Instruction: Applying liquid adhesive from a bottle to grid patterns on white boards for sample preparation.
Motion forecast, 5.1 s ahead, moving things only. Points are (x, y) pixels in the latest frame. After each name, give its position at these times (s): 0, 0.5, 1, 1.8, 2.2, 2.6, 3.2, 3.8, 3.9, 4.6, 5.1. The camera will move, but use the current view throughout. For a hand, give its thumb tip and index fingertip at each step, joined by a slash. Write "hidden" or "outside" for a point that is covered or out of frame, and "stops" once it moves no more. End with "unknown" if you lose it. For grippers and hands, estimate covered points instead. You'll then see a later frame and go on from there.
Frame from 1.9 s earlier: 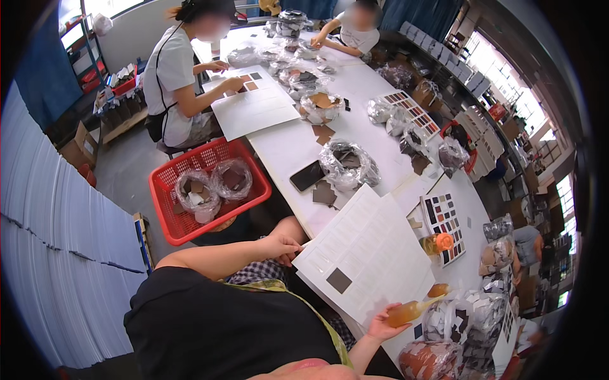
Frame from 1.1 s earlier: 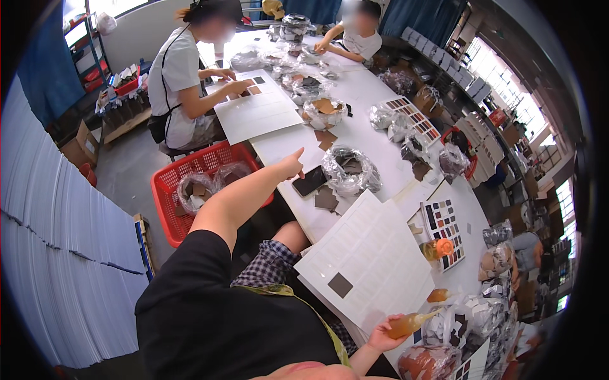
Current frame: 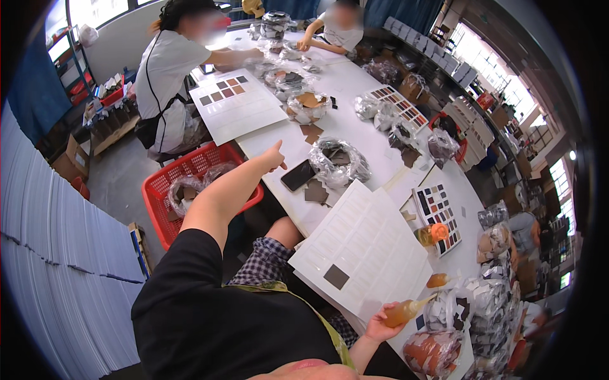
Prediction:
amber glue squeeze bottle: (402, 313) (393, 311) (392, 311) (394, 320) (394, 325) (394, 320) (397, 317) (398, 320) (396, 320) (396, 319) (401, 313)
left hand: (279, 160)/(279, 140) (279, 160)/(279, 141) (279, 161)/(278, 142) (271, 131)/(264, 117) (271, 127)/(265, 115) (268, 126)/(260, 113) (236, 129)/(225, 123) (236, 131)/(224, 125) (236, 133)/(224, 125) (207, 147)/(202, 146) (234, 132)/(235, 131)
right hand: (407, 320)/(406, 303) (401, 317)/(397, 303) (399, 318)/(396, 303) (400, 324)/(396, 309) (404, 327)/(401, 317) (406, 323)/(397, 316) (409, 321)/(405, 310) (409, 325)/(401, 312) (409, 324)/(402, 311) (401, 322)/(399, 309) (411, 317)/(410, 302)

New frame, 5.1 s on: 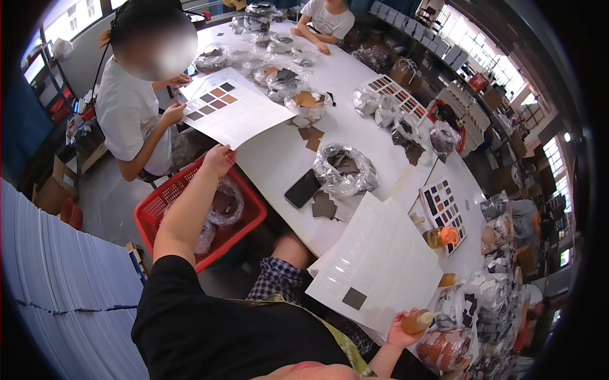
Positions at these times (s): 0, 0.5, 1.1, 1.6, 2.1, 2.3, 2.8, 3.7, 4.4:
amber glue squeeze bottle: (416, 322) (410, 316) (408, 329) (398, 316) (395, 262) (400, 253) (397, 236) (391, 228) (384, 216)
white board with eight colored swatches: (233, 107) (309, 172) (329, 202) (328, 202) (329, 196) (318, 196) stops
left hand: (228, 145)/(228, 144) (318, 236)/(318, 224) (231, 209)/(231, 203) (249, 225)/(257, 224) (258, 238)/(267, 233) (264, 248)/(273, 244) (260, 246)/(268, 242) stops
right hand: (425, 325)/(424, 311) (422, 318)/(421, 301) (420, 334)/(420, 317) (410, 322)/(410, 307) (402, 269)/(413, 262) (398, 260)/(416, 254) (396, 242)/(410, 236) (390, 234)/(404, 228) (384, 220)/(397, 216)

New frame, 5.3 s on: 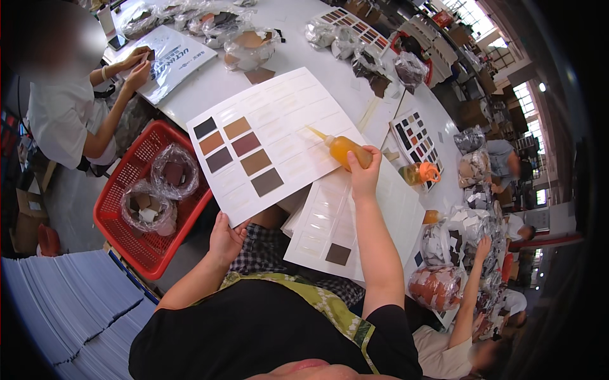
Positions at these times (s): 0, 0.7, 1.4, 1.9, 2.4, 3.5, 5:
amber glue squeeze bottle: (347, 152) (383, 183) (390, 240) (405, 260) (407, 288) (383, 299) hidden
white board with eight colored swatches: (274, 141) (252, 120) (194, 90) (176, 86) stops
white grid board with one dark swatch: (349, 220) (349, 220) (349, 220) (349, 220) (349, 220) (362, 224) (357, 221)
left hand: (222, 213)/(231, 205) (177, 169)/(183, 159) (112, 80)/(112, 80) (238, 102)/(233, 92) (286, 118)/(282, 101) (276, 240)/(283, 241) (277, 241)/(285, 243)
right hand: (347, 154)/(360, 149) (400, 187)/(386, 175) (404, 244)/(396, 232) (413, 266)/(408, 250) (415, 295)/(411, 278) (384, 305)/(394, 304) unknown

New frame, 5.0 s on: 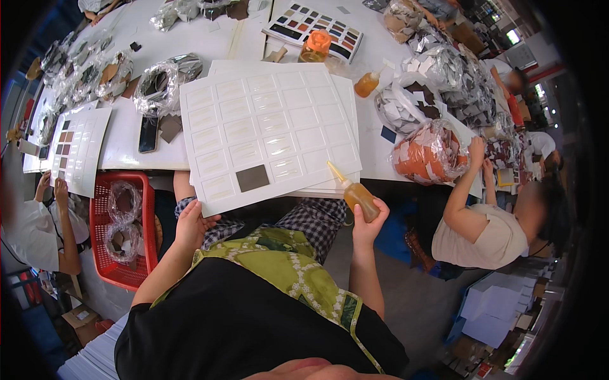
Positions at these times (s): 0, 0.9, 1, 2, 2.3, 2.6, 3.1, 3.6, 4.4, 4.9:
amber glue squeeze bottle: hidden (346, 191) (347, 189) (345, 169) (351, 170) (340, 174) (344, 86) (316, 61) (331, 78) (329, 78)
white grid board with one dark swatch: (268, 136) (267, 136) (267, 136) (266, 137) (267, 136) (263, 131) (225, 127) stops

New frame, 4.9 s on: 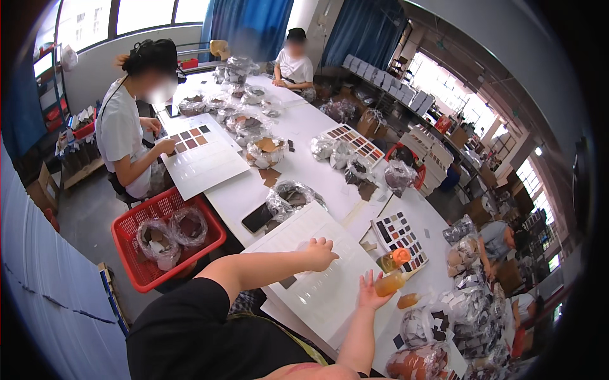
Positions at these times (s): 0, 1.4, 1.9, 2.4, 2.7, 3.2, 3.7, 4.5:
amber glue squeeze bottle: (390, 283) (388, 264) (388, 269) stops
left hand: (329, 260)/(336, 258) (223, 320)/(235, 312) (227, 318)/(240, 312) stops
right hand: (397, 290)/(386, 275) (395, 274)/(385, 261) (394, 276)/(384, 262) (395, 277)/(386, 262) (394, 277)/(384, 262) stops

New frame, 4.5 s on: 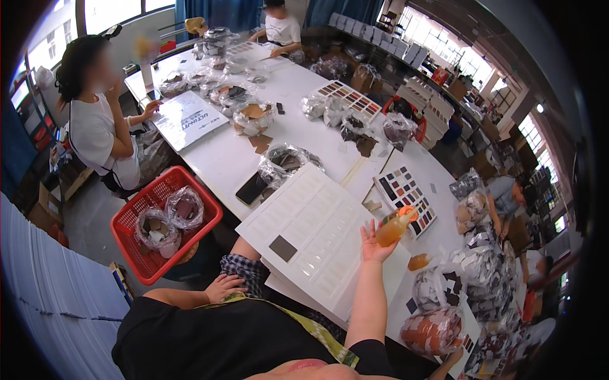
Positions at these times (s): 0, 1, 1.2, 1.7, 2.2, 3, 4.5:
amber glue squeeze bottle: (392, 230) (391, 230) (391, 230) (391, 231) hidden hidden (408, 239)

